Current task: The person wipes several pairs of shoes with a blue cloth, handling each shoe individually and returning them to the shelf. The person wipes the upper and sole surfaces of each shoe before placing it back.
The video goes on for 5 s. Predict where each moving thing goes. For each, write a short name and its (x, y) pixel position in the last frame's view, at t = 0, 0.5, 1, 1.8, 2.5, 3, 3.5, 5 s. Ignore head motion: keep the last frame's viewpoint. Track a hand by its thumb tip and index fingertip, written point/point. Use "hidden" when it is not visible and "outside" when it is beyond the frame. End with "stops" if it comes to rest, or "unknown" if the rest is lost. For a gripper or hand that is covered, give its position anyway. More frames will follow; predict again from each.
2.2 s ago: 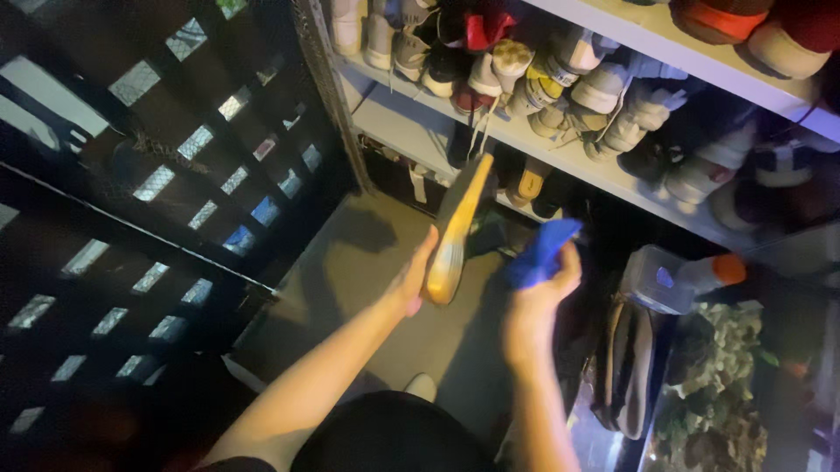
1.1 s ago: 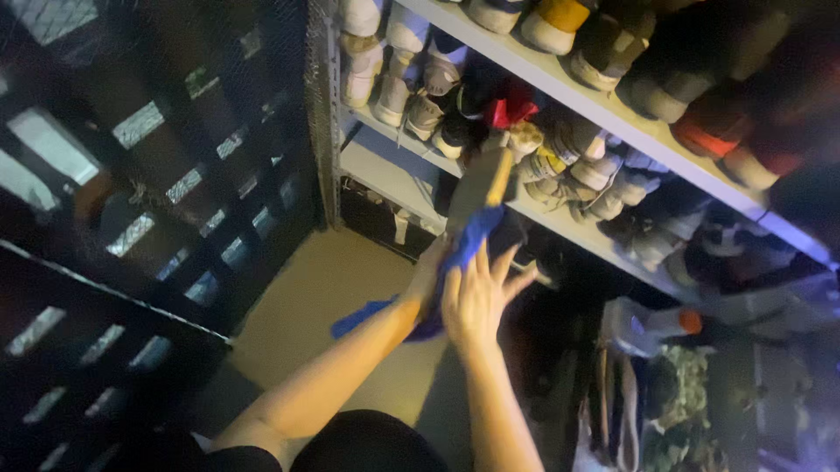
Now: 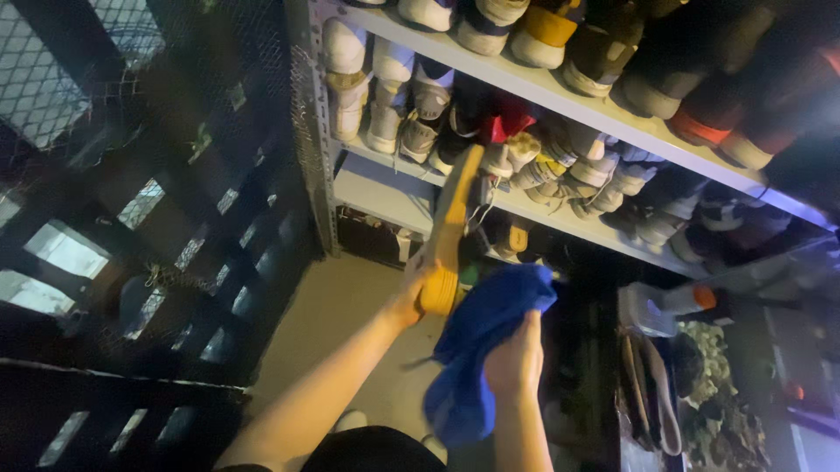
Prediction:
blue cloth: (480, 338) (474, 275) (506, 297) (581, 264) (557, 299) (563, 312) (540, 368) (443, 432)
black sandal with tan sole: (450, 232) (469, 244) (499, 278) (546, 311) (582, 377) (577, 399) (575, 402) (459, 238)
left hand: (439, 262)/(447, 244) (455, 271)/(466, 248) (477, 290)/(481, 260) (529, 333)/(511, 273) (540, 388)/(536, 339) (523, 410)/(520, 377) (513, 441)/(495, 407) (442, 226)/(433, 224)
right hand: (507, 316)/(510, 299) (463, 301)/(484, 258) (512, 276)/(507, 273) (590, 281)/(585, 245) (554, 306)/(567, 293) (556, 328)/(557, 297) (545, 327)/(531, 328) (457, 425)/(452, 437)

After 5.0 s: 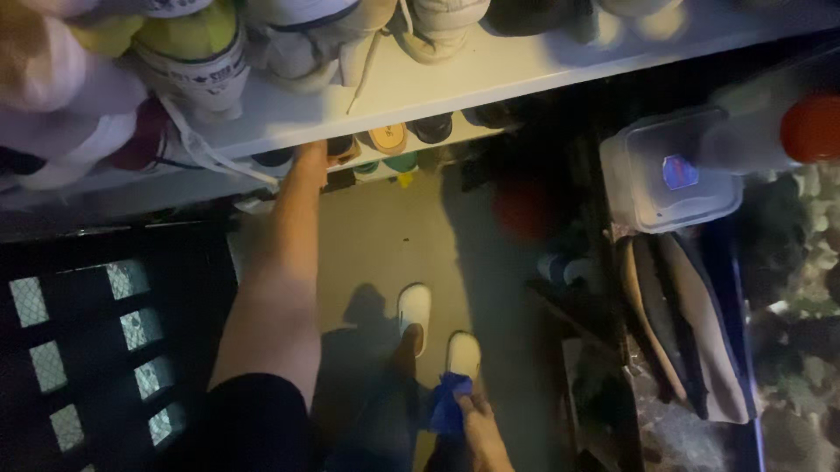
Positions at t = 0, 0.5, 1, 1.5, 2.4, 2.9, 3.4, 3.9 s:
blue cloth: (449, 403) (445, 391) (483, 354) outside (691, 458) outside (615, 427) outside
beige ballet flat with black bow: (652, 321) (652, 321) (652, 321) (652, 321) (622, 377) outside outside (398, 456)
left hand: (323, 121)/(317, 119) (320, 139)/(307, 132) (385, 210)/(364, 185) (668, 358)/(645, 342) (614, 378)/(617, 344) outside outside outside/(347, 449)
right hand: (460, 394)/(466, 393) (455, 389)/(464, 388) (501, 417)/(495, 396) outside/(657, 450) outside/(723, 453) outside/(689, 439) (571, 446)/(563, 412) outside

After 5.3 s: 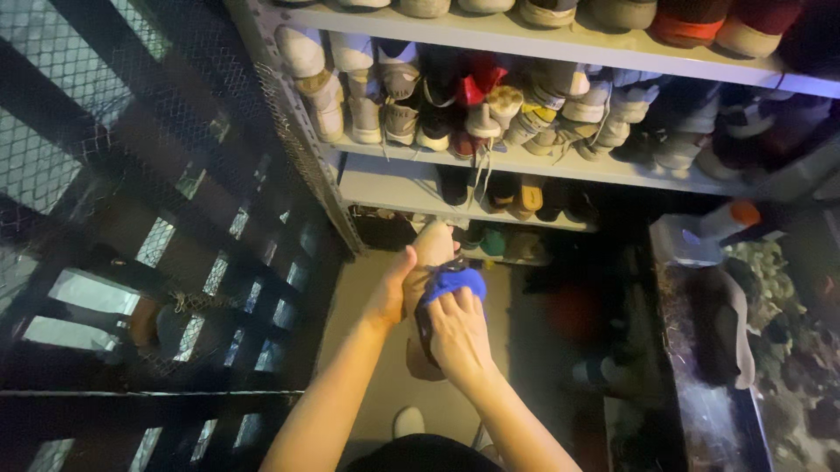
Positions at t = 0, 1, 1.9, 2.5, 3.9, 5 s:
blue cloth: (454, 285) (534, 278) (520, 279) (536, 269) (553, 268) (476, 323)
beige ballet flat with black bow: (430, 291) (464, 309) (481, 355) (488, 357) (489, 322) (461, 273)
left hand: (401, 249)/(444, 235) (455, 255)/(471, 227) (485, 277)/(511, 279) (505, 281)/(530, 275) (491, 250)/(519, 253) (422, 226)/(475, 219)
right hand: (435, 322)/(427, 294) (535, 296)/(533, 275) (531, 232)/(519, 231) (545, 229)/(533, 233) (581, 231)/(562, 230) (462, 371)/(469, 321)

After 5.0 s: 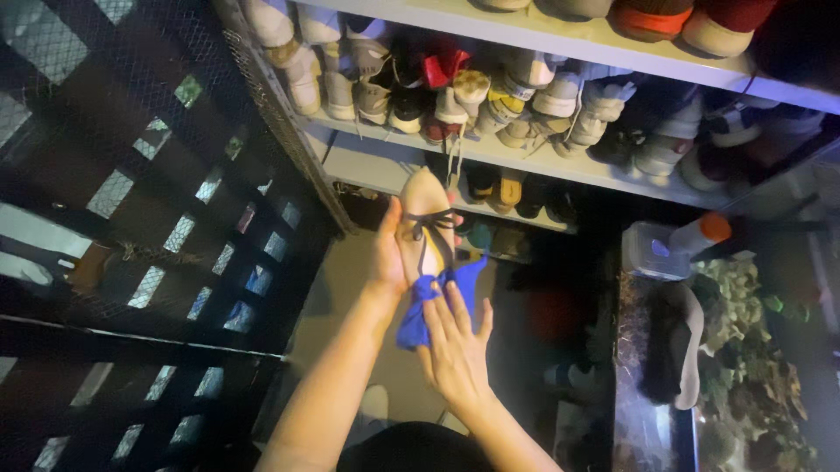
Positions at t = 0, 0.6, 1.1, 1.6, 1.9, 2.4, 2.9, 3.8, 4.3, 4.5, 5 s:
blue cloth: (436, 300) (442, 243) (456, 264) (448, 304) (444, 325) (473, 295) (487, 247) (478, 243) (478, 372) (481, 357) (517, 322)
beige ballet flat with black bow: (428, 249) (444, 248) (453, 257) (432, 229) (436, 233) (455, 234) (468, 202) (467, 238) (488, 232) (510, 239) (474, 240)
left hand: (387, 196)/(445, 195) (414, 188)/(471, 189) (426, 199)/(468, 196) (390, 166)/(450, 164) (396, 163)/(448, 156) (461, 252)/(478, 256) (456, 229)/(463, 215) (442, 242)/(475, 251) (464, 240)/(458, 235) (489, 254)/(486, 239) (460, 244)/(459, 237)
right hand: (416, 347)/(428, 297) (401, 244)/(438, 195) (413, 289)/(457, 231) (427, 338)/(444, 292) (430, 341)/(439, 323) (450, 298)/(460, 281) (486, 266)/(484, 266) (459, 261)/(478, 216) (448, 323)/(455, 310) (458, 324)/(457, 317) (565, 275)/(517, 277)

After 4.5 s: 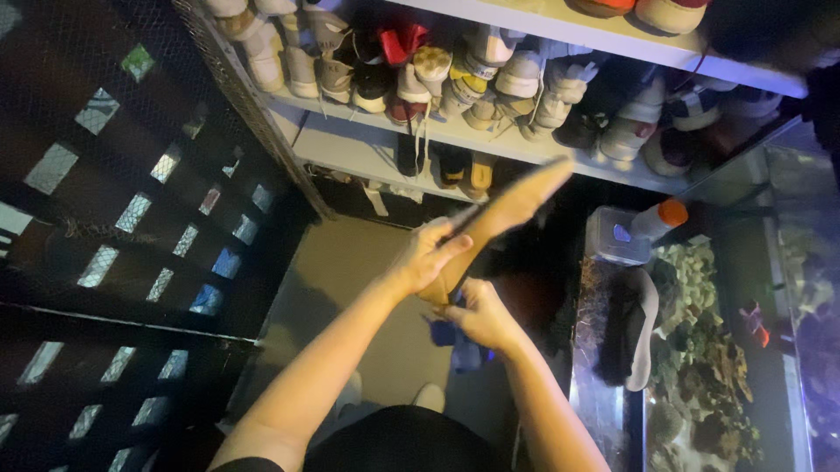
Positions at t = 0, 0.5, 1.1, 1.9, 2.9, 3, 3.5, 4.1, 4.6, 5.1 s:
blue cloth: (462, 344) (498, 308) (450, 286) (457, 270) (541, 248) (531, 264) (535, 288) (546, 271) (557, 297) (517, 269)
beige ballet flat with black bow: (491, 226) (457, 227) (496, 253) (489, 263) (467, 319) (470, 322) (522, 273) (526, 268) (512, 253) (516, 252)
left hand: (469, 241)/(467, 226) (442, 232)/(442, 225) (451, 274)/(469, 270) (447, 292)/(472, 292) (466, 329)/(491, 326) (465, 330)/(495, 330) (493, 281)/(518, 299) (497, 258)/(524, 289) (487, 252)/(517, 278) (490, 260)/(504, 252)
right hand: (439, 312)/(439, 305) (546, 260)/(498, 263) (428, 312)/(458, 276) (424, 291)/(453, 256) (541, 256)/(570, 222) (560, 245)/(577, 226) (529, 298)/(544, 276) (544, 262)/(551, 254) (608, 277)/(577, 263) (486, 286)/(504, 272)

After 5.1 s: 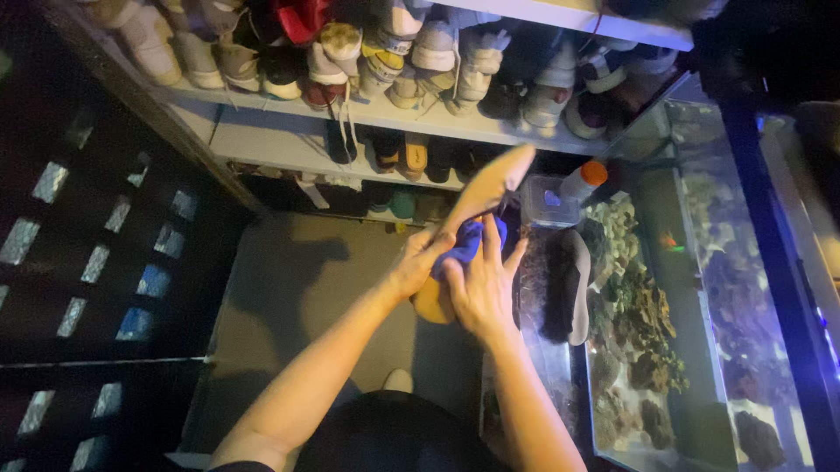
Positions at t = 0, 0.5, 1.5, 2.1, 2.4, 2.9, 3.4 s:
blue cloth: (472, 245) (442, 316) (375, 245) (335, 160) (328, 162) (335, 106) (363, 194)
beige ballet flat with black bow: (470, 229) (454, 251) (360, 204) (300, 85) (304, 67) (314, 66) (321, 50)
left hand: (447, 240)/(459, 231) (440, 251)/(450, 244) (346, 203)/(370, 214) (303, 56)/(260, 15) (299, 38)/(288, 22) (295, 54)/(276, 21) (340, 177)/(327, 135)
right hand: (446, 265)/(461, 250) (423, 334)/(435, 331) (364, 249)/(380, 222) (325, 155)/(331, 142) (336, 137)/(344, 106) (338, 67)/(354, 30) (375, 168)/(386, 177)

